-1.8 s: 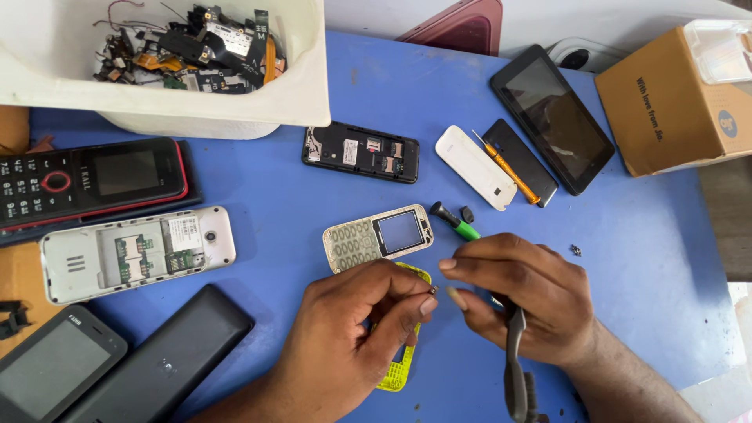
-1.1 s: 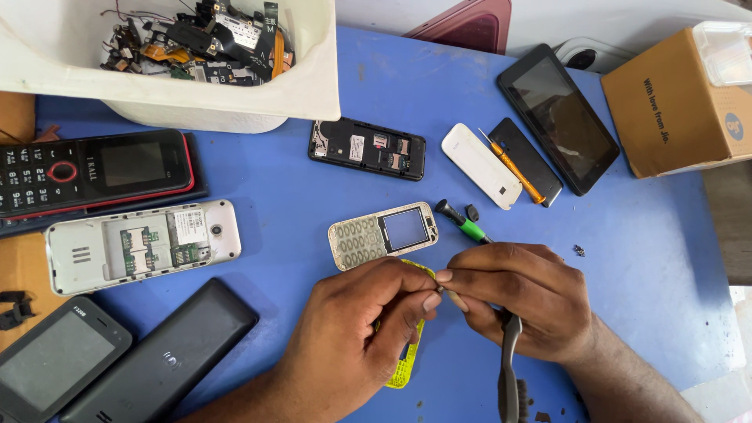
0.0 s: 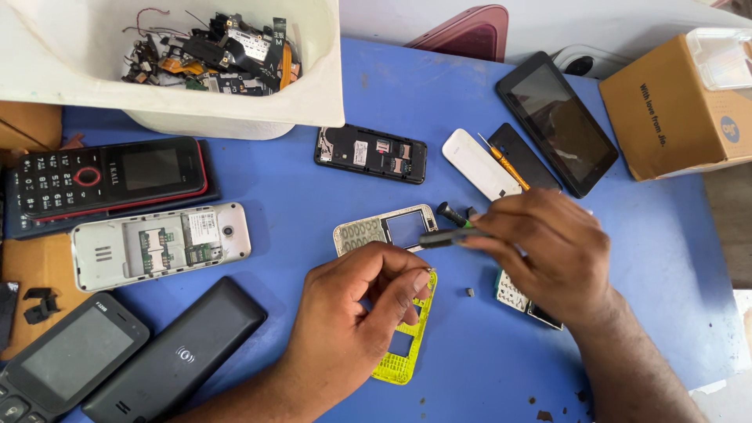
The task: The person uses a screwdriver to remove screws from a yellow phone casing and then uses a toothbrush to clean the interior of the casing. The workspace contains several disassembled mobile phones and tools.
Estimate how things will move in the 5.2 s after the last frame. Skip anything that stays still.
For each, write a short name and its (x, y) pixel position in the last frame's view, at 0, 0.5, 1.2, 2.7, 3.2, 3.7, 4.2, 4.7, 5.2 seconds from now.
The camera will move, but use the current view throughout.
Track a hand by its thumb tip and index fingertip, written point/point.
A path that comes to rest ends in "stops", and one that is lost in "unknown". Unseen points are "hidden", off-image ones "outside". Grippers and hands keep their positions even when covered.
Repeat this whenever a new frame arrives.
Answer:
gray toothbrush: (472, 235) (476, 242) (490, 228) (510, 335) (537, 367) (500, 235) (506, 301) (507, 301) (490, 305)
tiny metal phone component: (430, 270) (411, 261) (418, 264) hidden (434, 335) stops
tiny gray phone component: (469, 291) (469, 291) (469, 291) hidden (467, 328) (442, 261) (442, 269) (439, 264) (434, 262)
left hand: (420, 280)/(417, 284) (408, 268)/(414, 277) (410, 270)/(417, 277) (437, 368)/(423, 356) (467, 346)/(481, 330) (438, 287)/(443, 268) (432, 277)/(427, 259) (433, 274)/(427, 254) (430, 276)/(426, 260)
right hand: (464, 248)/(484, 229) (467, 254)/(453, 228) (466, 243)/(462, 223) (490, 325)/(496, 309) (485, 351)/(488, 339) (452, 257)/(456, 251) (451, 264)/(453, 251) (450, 262)/(451, 254) (442, 258)/(447, 249)

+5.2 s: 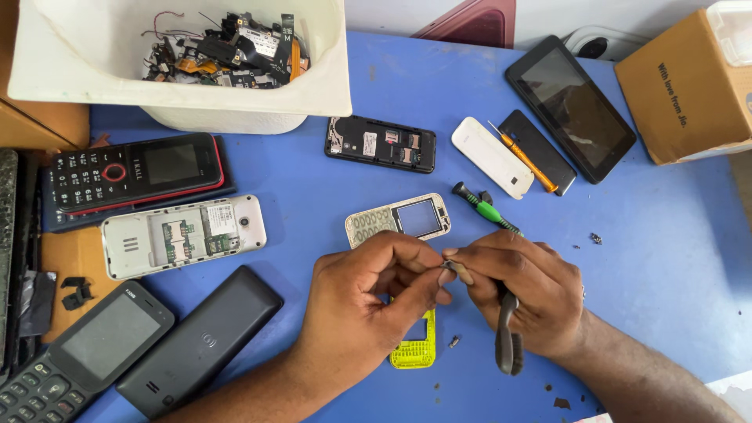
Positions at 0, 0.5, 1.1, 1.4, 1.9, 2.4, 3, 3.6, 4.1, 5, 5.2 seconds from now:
gray toothbrush: (508, 308) (499, 257) (470, 245) (478, 234) (505, 219) (483, 240) (490, 227) (475, 262) (482, 246) (500, 248) (498, 248)
tiny gray phone component: (448, 264) (433, 254) (428, 242) (429, 239) (424, 237) (435, 249) (449, 264) (435, 256) (439, 260) (450, 284) (449, 283)
left hand: (442, 278)/(438, 263) (422, 263)/(425, 259) (420, 249)/(424, 242) (419, 246)/(425, 244) (414, 241)/(421, 246) (427, 256)/(432, 256) (438, 270)/(442, 270) (425, 257)/(434, 254) (431, 265)/(438, 257) (445, 294)/(437, 290) (444, 294)/(438, 292)
right hand: (456, 260)/(460, 251) (481, 266)/(487, 225) (497, 236)/(478, 233) (508, 232)/(490, 226) (527, 212)/(514, 215) (493, 227)/(495, 230) (502, 225)/(501, 224) (498, 249)/(489, 254) (500, 234)/(493, 239) (494, 240)/(508, 240) (497, 237)/(506, 239)

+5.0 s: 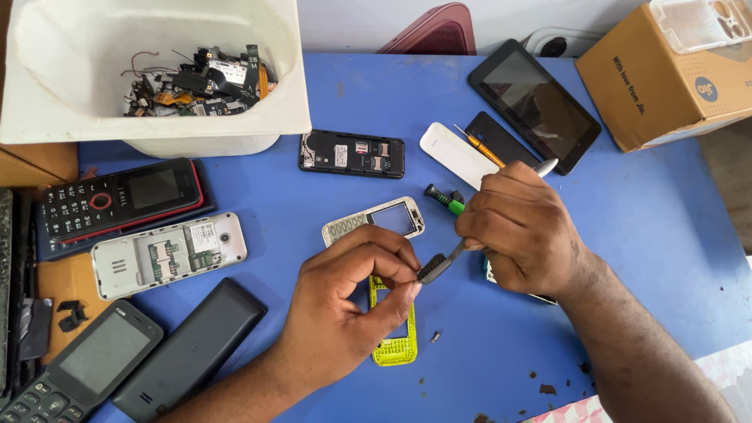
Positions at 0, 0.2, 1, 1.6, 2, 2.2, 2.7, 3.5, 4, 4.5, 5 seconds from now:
gray toothbrush: (464, 244) (463, 245) (468, 234) (469, 238) (480, 226) (483, 247) (481, 293) (484, 299) (488, 298) (481, 312) (477, 316)
tiny gray phone component: (418, 281) (418, 280) (410, 267) (412, 270) (411, 276) (408, 274) (418, 279) (418, 275) (420, 272) (421, 272) (412, 273)
left hand: (414, 291)/(405, 287) (413, 291)/(406, 289) (403, 277)/(401, 271) (405, 282)/(405, 275) (404, 284)/(401, 279) (402, 280)/(396, 280) (408, 282)/(402, 277) (409, 281)/(412, 276) (407, 279)/(406, 275) (410, 280)/(411, 269) (406, 279)/(408, 276)
right hand: (459, 237)/(470, 236) (462, 235)/(469, 235) (477, 221)/(477, 228) (478, 227)/(479, 226) (471, 244)/(472, 211) (444, 290)/(446, 213) (428, 293)/(423, 265) (430, 278)/(429, 267) (432, 274)/(436, 272) (432, 279)/(435, 274) (420, 276)/(436, 279)

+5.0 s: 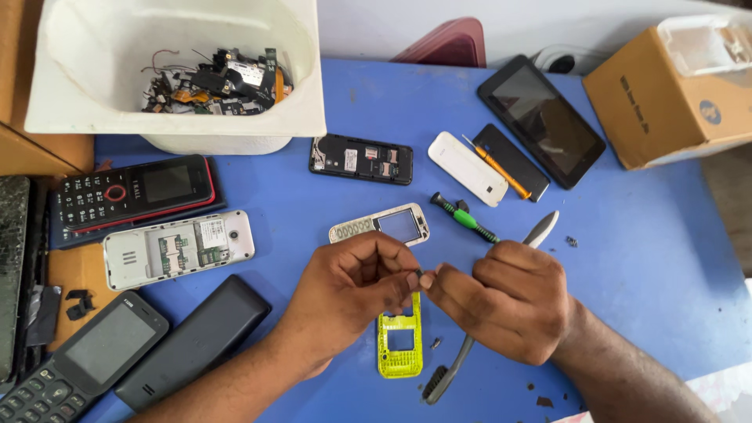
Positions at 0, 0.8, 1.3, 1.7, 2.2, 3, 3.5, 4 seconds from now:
gray toothbrush: (482, 320) (468, 298) (472, 301) (473, 299) (474, 290) (444, 267) (460, 247) (470, 231)
tiny gray phone component: (419, 275) (416, 268) (414, 266) stops
left hand: (413, 281)/(415, 278) (411, 271)/(411, 273) (406, 276)/(401, 272) (406, 271)/(399, 255) (408, 275)/(393, 261) (402, 272)/(388, 265) (402, 271)/(380, 271) (404, 268)/(384, 265)
right hand: (427, 278)/(443, 282) (422, 272)/(430, 261) (418, 277)/(423, 262) (423, 273)/(425, 258) (425, 266)/(428, 256) (419, 288)/(434, 257) (438, 260)/(454, 246) (443, 242)/(463, 232)

